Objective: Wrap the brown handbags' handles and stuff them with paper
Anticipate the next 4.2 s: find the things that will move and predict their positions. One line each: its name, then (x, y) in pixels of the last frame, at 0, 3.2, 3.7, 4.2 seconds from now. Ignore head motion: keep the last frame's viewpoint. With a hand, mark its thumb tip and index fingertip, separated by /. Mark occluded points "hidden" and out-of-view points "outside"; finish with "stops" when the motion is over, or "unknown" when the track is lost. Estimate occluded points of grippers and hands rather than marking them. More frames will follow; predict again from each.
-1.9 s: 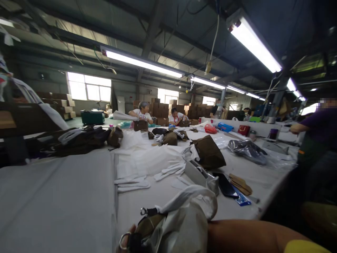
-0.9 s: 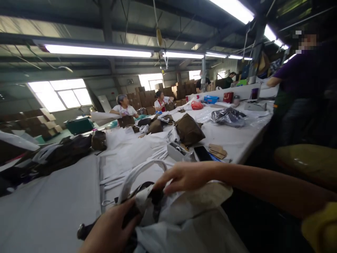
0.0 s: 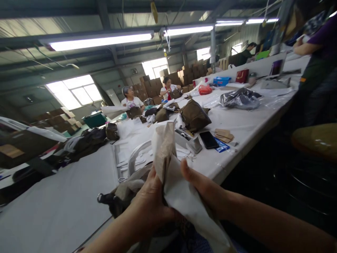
brown handbag with white-wrapped handles: (132, 197) (162, 171) (162, 169) (159, 171)
right hand: (181, 155)/(159, 159) (159, 175)/(152, 175) (159, 177)/(152, 180) (168, 171)/(165, 169)

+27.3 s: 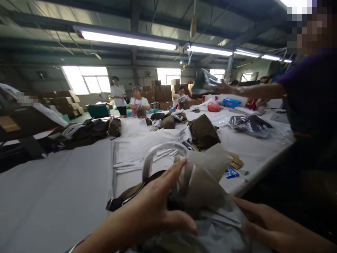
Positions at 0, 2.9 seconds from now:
brown handbag with white-wrapped handles: (145, 197) (171, 186)
left hand: (194, 229)/(184, 160) (180, 191)/(176, 193)
right hand: (239, 217)/(217, 191) (190, 158)/(185, 155)

